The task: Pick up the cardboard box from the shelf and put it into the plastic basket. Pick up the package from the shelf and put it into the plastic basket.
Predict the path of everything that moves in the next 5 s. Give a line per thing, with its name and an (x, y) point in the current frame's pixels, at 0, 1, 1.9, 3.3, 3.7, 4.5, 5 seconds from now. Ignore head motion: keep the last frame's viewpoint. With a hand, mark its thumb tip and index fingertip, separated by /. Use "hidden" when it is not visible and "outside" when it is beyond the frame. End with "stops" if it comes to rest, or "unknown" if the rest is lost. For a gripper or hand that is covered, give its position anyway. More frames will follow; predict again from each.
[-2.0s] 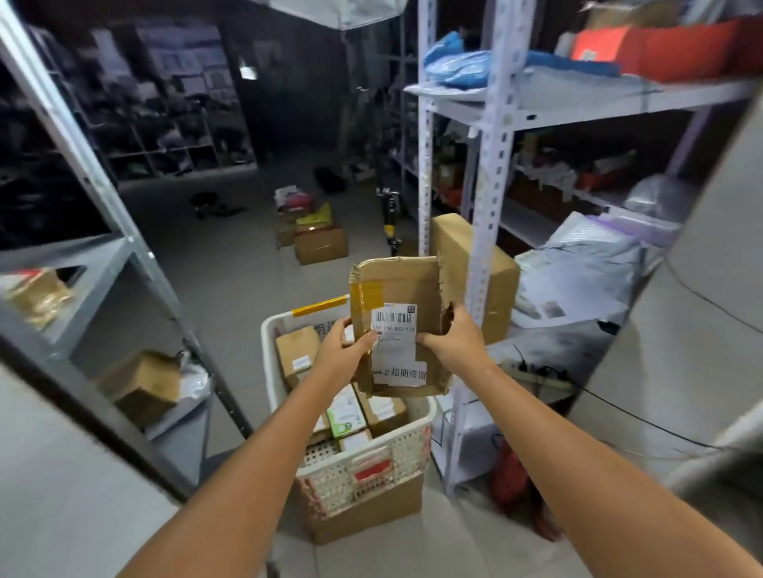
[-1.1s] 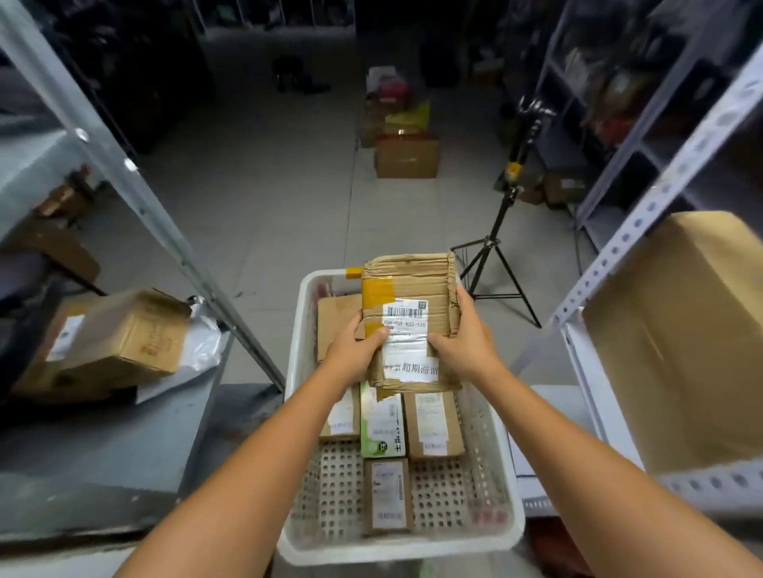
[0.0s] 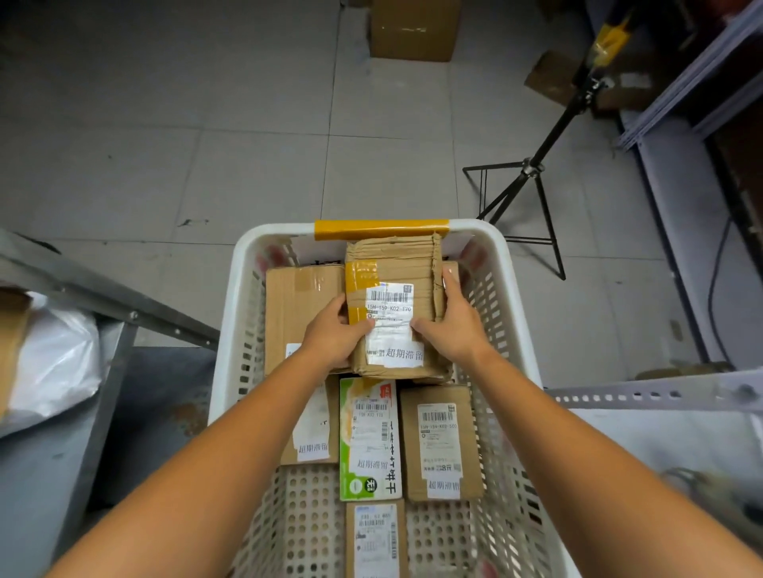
worn cardboard box with yellow tape: (397, 306) (398, 334) stops
left hand: (374, 318)/(362, 297) (572, 319)/(552, 213) unknown
right hand: (417, 320)/(440, 266) outside unknown

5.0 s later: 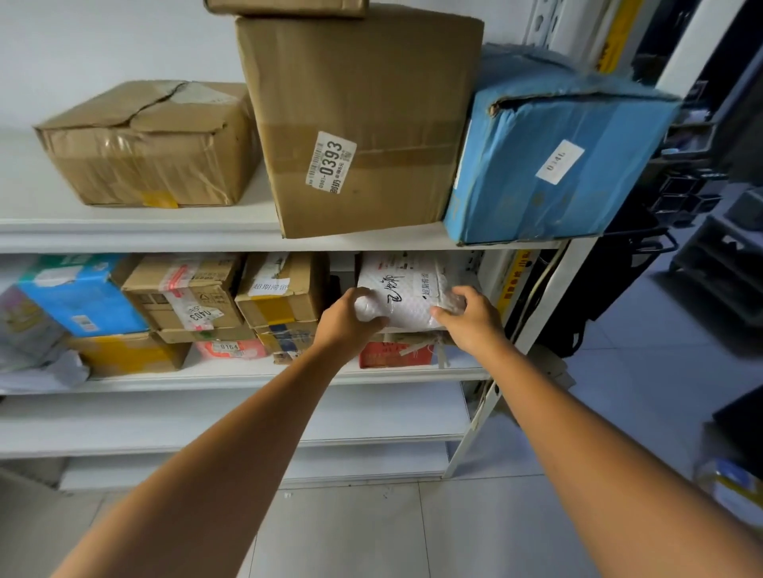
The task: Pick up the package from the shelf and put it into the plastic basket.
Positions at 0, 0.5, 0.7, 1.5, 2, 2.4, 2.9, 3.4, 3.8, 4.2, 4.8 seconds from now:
white bubble mailer: (405, 292) (410, 320) (409, 319) (396, 355) (164, 436) outside outside hidden hidden hidden hidden
left hand: (389, 315)/(371, 289) (385, 335)/(361, 315) (389, 321)/(368, 303) (376, 384)/(330, 337) (111, 518)/(33, 453) outside unknown
right hand: (430, 307)/(452, 289) (434, 327)/(458, 319) (432, 316)/(457, 311) (415, 376)/(449, 329) (194, 466)/(231, 390) outside outside unknown

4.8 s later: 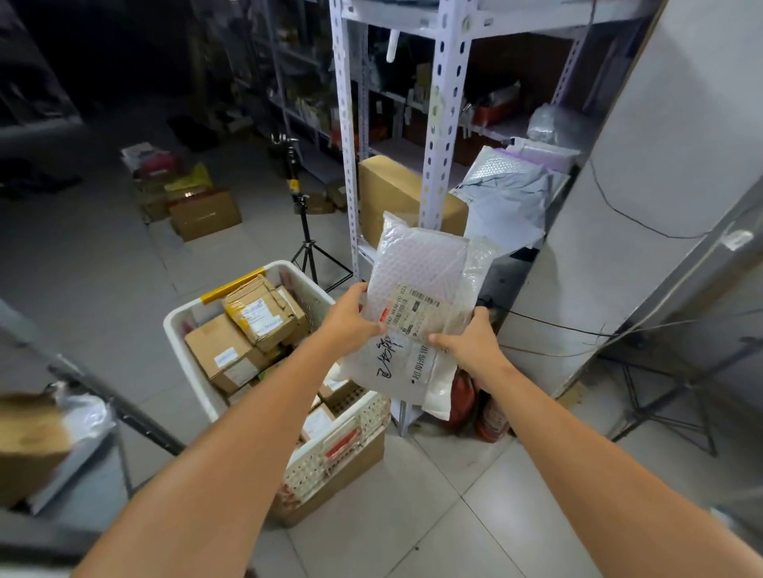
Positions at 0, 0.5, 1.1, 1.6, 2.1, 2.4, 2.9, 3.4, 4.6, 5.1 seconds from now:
white bubble mailer: (415, 313) (319, 328) (280, 392) (290, 423) (292, 428) (291, 433) (291, 433) (291, 433) hidden hidden
left hand: (388, 327)/(373, 288) (290, 344)/(269, 311) (260, 396)/(231, 386) (272, 423)/(248, 416) (272, 427)/(251, 421) (262, 393)/(250, 392) (272, 308)/(266, 300) (370, 264)/(368, 253) outside outside
right hand: (429, 338)/(459, 317) (327, 337)/(345, 308) (290, 375)/(290, 353) (291, 402)/(294, 381) (292, 403)/(297, 385) (295, 363)/(301, 354) (335, 288)/(345, 281) (437, 267)/(450, 259) outside unknown

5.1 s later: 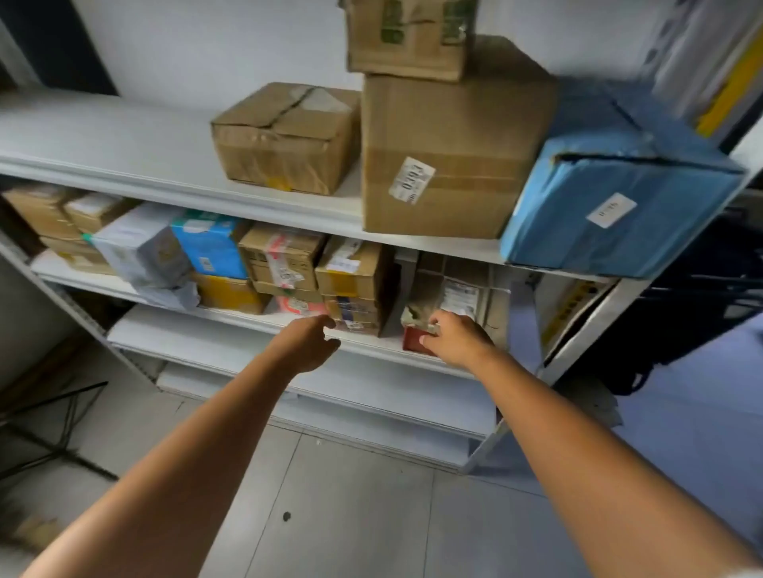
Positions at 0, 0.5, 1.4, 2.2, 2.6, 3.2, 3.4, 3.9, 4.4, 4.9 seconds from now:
brown parcel tied with string: (453, 300) (456, 300) (453, 316) (456, 325) (444, 354) (304, 417) (224, 426) (37, 445) outside outside
left hand: (338, 340)/(333, 325) (419, 307)/(414, 299) (424, 340)/(419, 315) (411, 344)/(406, 316) (390, 385)/(387, 345) (248, 496)/(247, 435) (168, 522)/(155, 459) outside outside outside
right hand: (421, 337)/(428, 325) (483, 320)/(501, 308) (475, 348)/(505, 324) (489, 358)/(514, 338) (485, 396)/(496, 375) (364, 452)/(372, 400) (294, 453)/(301, 402) (136, 444)/(134, 392) (16, 508)/outside outside

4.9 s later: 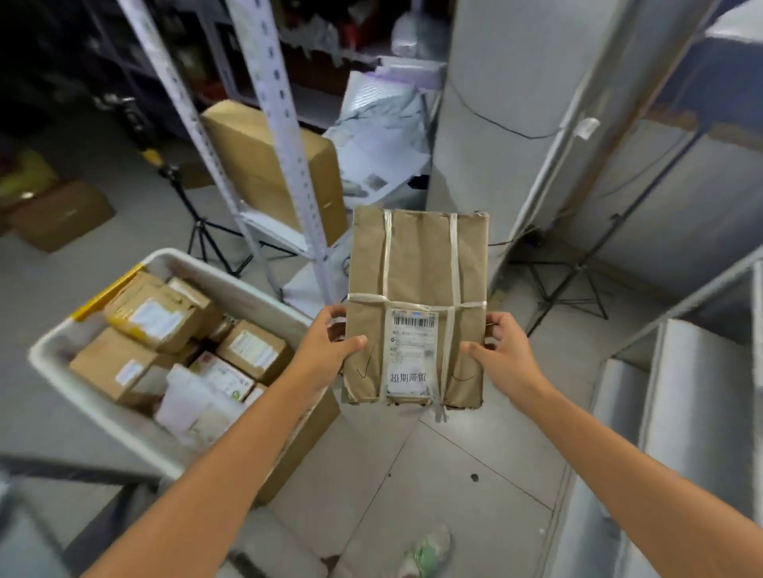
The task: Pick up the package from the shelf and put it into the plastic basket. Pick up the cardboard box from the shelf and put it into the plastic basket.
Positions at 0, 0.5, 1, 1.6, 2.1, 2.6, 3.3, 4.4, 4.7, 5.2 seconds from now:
brown parcel tied with string: (416, 307) (285, 323) (232, 325) (210, 338) (239, 351) (241, 353) (220, 335) hidden hidden hidden
left hand: (365, 338)/(356, 315) (249, 373)/(232, 346) (210, 376)/(184, 358) (197, 379)/(165, 365) (231, 385)/(206, 372) (235, 379)/(214, 372) (177, 332)/(172, 326) (417, 253)/(418, 241) (540, 241)/(547, 232) (720, 361)/(738, 359)
right hand: (463, 342)/(477, 319) (343, 334)/(344, 308) (280, 318)/(281, 300) (250, 325)/(237, 300) (272, 334)/(259, 319) (271, 337)/(261, 325) (242, 287)/(245, 282) (522, 271)/(527, 265) (642, 289)/(659, 288) outside

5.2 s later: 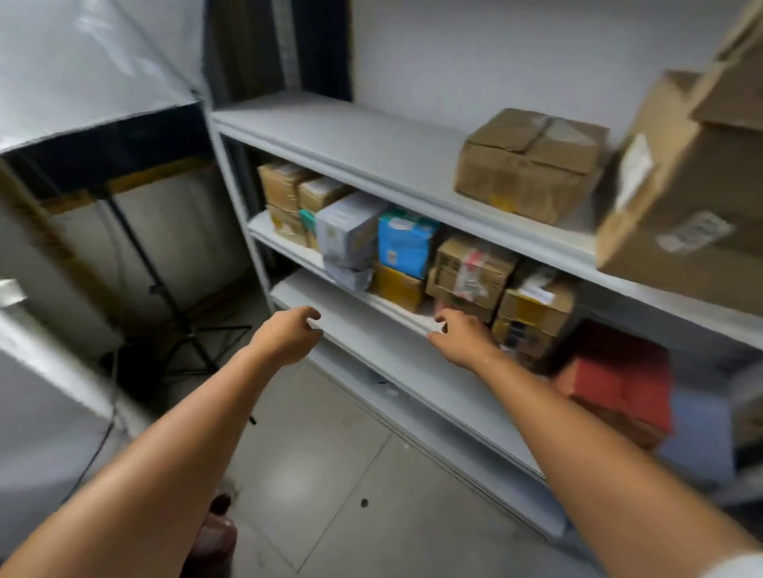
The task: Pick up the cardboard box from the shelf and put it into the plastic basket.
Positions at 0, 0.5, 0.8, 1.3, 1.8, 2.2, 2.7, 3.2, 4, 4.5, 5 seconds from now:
red cardboard box: (616, 381) (616, 381) (623, 386) (615, 387) (632, 403) (661, 409) (652, 407) (672, 412) (669, 414) (668, 416) (688, 405)
left hand: (319, 330)/(319, 316) (512, 368)/(502, 352) (583, 381)/(558, 365) (586, 399)/(570, 373) (598, 399)/(589, 356) (611, 404)/(618, 345) (610, 415)/(605, 337) (643, 428)/(624, 338) (600, 411)/(623, 342) (651, 373)/(626, 355) (655, 409)/(641, 369)
right hand: (428, 331)/(435, 317) (619, 386)/(623, 374) (647, 411)/(677, 398) (631, 416)/(657, 408) (660, 411)/(712, 397) (700, 439)/(760, 422) (711, 433)/outside (735, 441)/outside (714, 447)/outside (740, 430)/(745, 432) (714, 440)/(732, 441)

